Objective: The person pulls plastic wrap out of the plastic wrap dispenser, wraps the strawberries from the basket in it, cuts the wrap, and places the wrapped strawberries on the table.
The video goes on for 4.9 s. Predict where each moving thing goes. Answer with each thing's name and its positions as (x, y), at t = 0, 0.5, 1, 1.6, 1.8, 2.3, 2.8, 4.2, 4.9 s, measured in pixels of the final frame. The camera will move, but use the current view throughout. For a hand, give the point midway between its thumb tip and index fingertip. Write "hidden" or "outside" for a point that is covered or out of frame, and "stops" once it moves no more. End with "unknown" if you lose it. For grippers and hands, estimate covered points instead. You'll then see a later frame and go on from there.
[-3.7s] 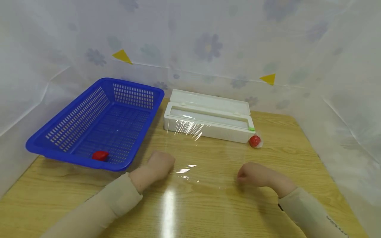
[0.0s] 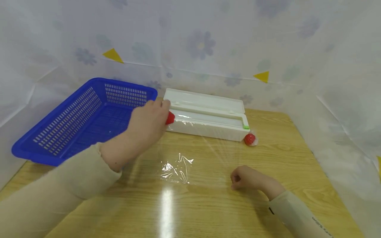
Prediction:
clear plastic wrap sheet: hidden (201, 155) (201, 156) (200, 156) (200, 156) (200, 157) (200, 155) (202, 148) (203, 146)

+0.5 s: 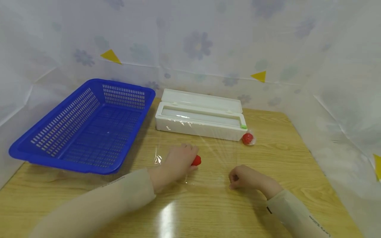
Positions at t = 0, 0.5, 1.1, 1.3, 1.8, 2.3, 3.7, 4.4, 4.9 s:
red strawberry: (196, 161) (196, 165) (195, 162) (195, 162) (195, 162) (195, 162) (195, 162) (194, 156) (195, 152)
clear plastic wrap sheet: (199, 155) (199, 156) (198, 156) (198, 156) (198, 157) (198, 155) (200, 147) stops
left hand: (197, 161) (198, 165) (166, 174) (158, 174) (159, 171) (159, 171) (168, 155) (169, 146) (169, 147)
right hand: (234, 186) (234, 187) (233, 187) (232, 188) (232, 187) (234, 183) (236, 161) (233, 157) (232, 158)

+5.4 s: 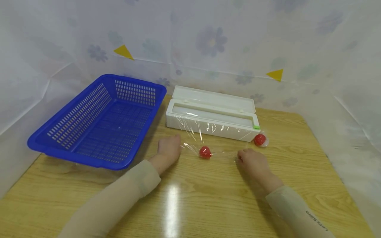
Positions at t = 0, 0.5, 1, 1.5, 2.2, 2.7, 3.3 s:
left hand: (179, 145) (184, 145) (199, 146) (199, 150) (199, 152) (204, 149) (203, 149)
right hand: (242, 160) (240, 157) (216, 151) (217, 149) (219, 152) stops

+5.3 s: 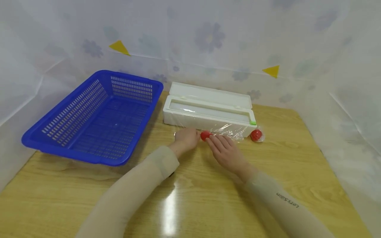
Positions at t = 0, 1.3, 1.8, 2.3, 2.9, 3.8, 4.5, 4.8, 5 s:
left hand: (198, 138) (202, 130) (201, 131) (202, 132) (201, 134) stops
right hand: (214, 142) (218, 127) (224, 129) (223, 131) (231, 133) (238, 140) (239, 142) (237, 147) (237, 147)

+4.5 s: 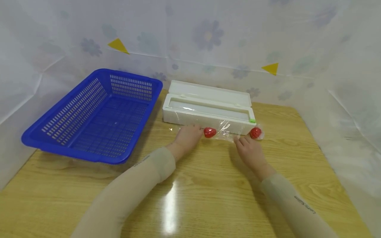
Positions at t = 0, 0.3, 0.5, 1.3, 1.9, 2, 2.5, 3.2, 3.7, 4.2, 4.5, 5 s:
right hand: (239, 139) (237, 144) (236, 145) (235, 146) (254, 122) (253, 123) (253, 121) (251, 121) (252, 122) (252, 122) (251, 122) (252, 119)

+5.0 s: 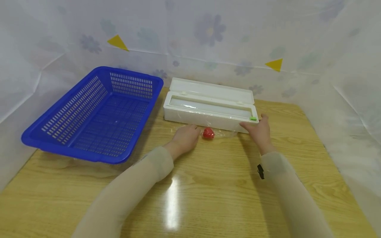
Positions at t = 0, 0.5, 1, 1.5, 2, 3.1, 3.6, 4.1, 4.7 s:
green slide cutter: (254, 119) (254, 119) (254, 119) (254, 119) (254, 119) hidden (253, 119) (238, 117) (224, 115)
left hand: (200, 134) (202, 131) (205, 129) (208, 127) (233, 116) (255, 119) (253, 119) (242, 117) (227, 115)
right hand: (254, 117) (250, 125) (249, 124) (248, 124) (249, 126) (252, 129) (252, 129) (249, 128) (249, 127)

